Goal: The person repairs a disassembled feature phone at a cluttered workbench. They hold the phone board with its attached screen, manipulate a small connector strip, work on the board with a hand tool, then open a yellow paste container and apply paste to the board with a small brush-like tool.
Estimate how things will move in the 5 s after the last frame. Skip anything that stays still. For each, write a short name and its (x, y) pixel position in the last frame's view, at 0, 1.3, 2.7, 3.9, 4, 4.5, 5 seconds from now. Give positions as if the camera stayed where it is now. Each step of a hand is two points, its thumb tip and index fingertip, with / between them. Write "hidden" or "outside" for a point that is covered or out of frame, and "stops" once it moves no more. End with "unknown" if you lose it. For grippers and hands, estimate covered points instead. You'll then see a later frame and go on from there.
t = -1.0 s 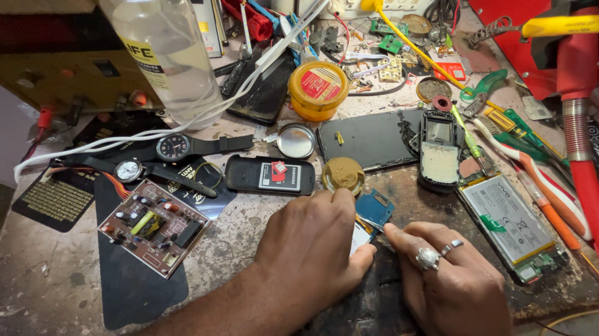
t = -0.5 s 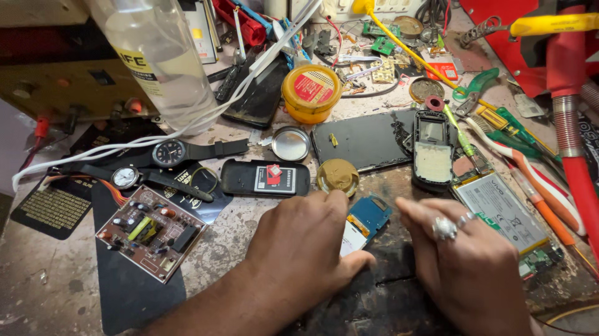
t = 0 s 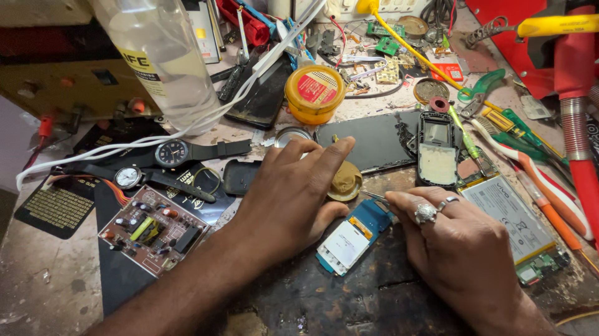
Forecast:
blue phone board with white screen: (354, 237) (354, 237) (367, 232) stops
metal tweezers: (376, 196) (381, 199) (384, 233) (382, 231) (388, 236) stops
left hand: (345, 213)/(349, 137) (344, 209)/(350, 137) (379, 255)/(344, 224) (379, 252)/(342, 217) stops
right hand: (403, 215)/(394, 195) (406, 211)/(398, 196) (411, 261)/(397, 235) (407, 255)/(396, 231) (411, 258)/(401, 236) stops

